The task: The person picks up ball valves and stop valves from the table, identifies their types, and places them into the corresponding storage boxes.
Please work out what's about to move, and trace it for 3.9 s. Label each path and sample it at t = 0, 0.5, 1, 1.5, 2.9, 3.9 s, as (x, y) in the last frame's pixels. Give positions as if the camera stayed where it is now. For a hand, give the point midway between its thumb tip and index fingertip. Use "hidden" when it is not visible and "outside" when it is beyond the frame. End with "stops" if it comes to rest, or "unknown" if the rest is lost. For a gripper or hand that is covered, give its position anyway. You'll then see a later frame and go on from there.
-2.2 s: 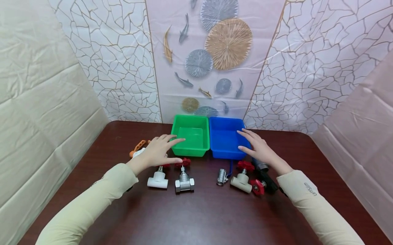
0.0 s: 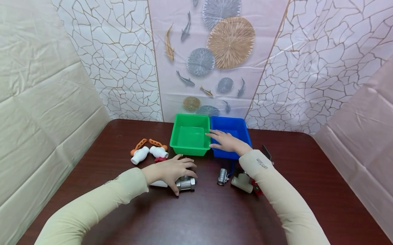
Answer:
metal stop valve with red handwheel: (185, 181) (185, 180) (186, 180) (188, 179) (192, 154) (195, 127)
left hand: (193, 185) (191, 186) (192, 187) (194, 185) (201, 157) (203, 129)

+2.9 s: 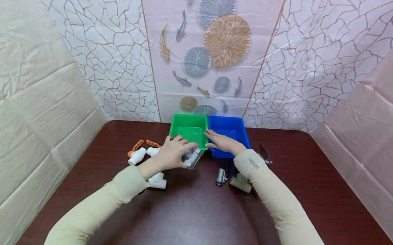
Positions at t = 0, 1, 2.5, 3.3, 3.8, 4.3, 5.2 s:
metal stop valve with red handwheel: (189, 155) (192, 127) (197, 124) (197, 127) (198, 128) (199, 127) (194, 129)
left hand: (198, 157) (200, 129) (202, 125) (202, 127) (203, 129) (203, 129) (201, 122)

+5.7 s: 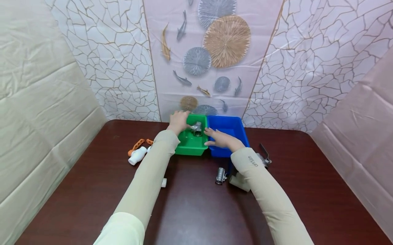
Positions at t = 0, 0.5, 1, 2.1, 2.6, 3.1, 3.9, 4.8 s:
white plastic stop valve with red handwheel: (163, 182) (163, 182) (163, 182) (163, 182) (163, 182) (163, 182) (163, 182) (158, 175)
left hand: (195, 120) (189, 115) (182, 111) (167, 108) (160, 111) (158, 124) (147, 136) (141, 139)
right hand: (208, 137) (207, 136) (212, 134) (218, 137) (207, 141) (188, 151) (161, 173) (158, 176)

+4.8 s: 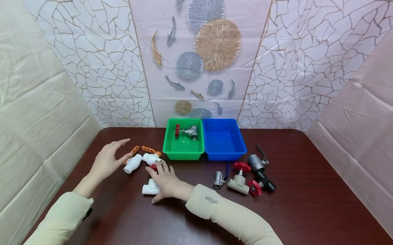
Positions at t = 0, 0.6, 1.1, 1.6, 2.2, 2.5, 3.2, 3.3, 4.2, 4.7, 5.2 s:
white plastic stop valve with red handwheel: (152, 184) (153, 184) (153, 183) (156, 181) (168, 175) (172, 174) (182, 165) (184, 164) (194, 152) (196, 143) (196, 137)
left hand: (135, 146) (139, 147) (141, 149) (142, 150) (154, 150) (159, 148) (166, 135) (167, 134) (167, 138) (169, 140) (169, 142)
right hand: (154, 183) (156, 181) (156, 181) (159, 179) (169, 169) (175, 168) (184, 160) (186, 159) (195, 148) (196, 140) (197, 133)

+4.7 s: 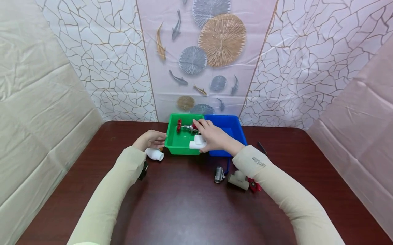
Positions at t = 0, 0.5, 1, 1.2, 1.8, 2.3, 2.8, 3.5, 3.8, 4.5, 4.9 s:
white plastic stop valve with red handwheel: (198, 139) (198, 133) (193, 131) (191, 129) (190, 128) (187, 130) stops
right hand: (199, 136) (200, 129) (195, 127) (193, 125) (192, 125) (189, 127) (188, 127) (187, 126) stops

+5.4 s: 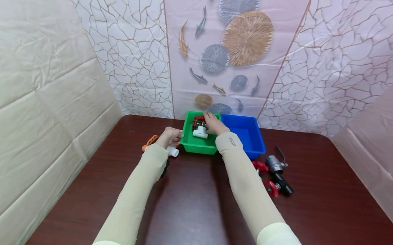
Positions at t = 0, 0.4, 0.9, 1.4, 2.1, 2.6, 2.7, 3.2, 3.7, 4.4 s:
left hand: (188, 134) (188, 134) (188, 134) (188, 134) (188, 134) (189, 134) (188, 134) (188, 134) (190, 129) (237, 155)
right hand: (207, 123) (211, 123) (211, 125) (213, 129) (230, 131) (243, 131) (247, 131) (265, 135) (284, 142) (300, 149)

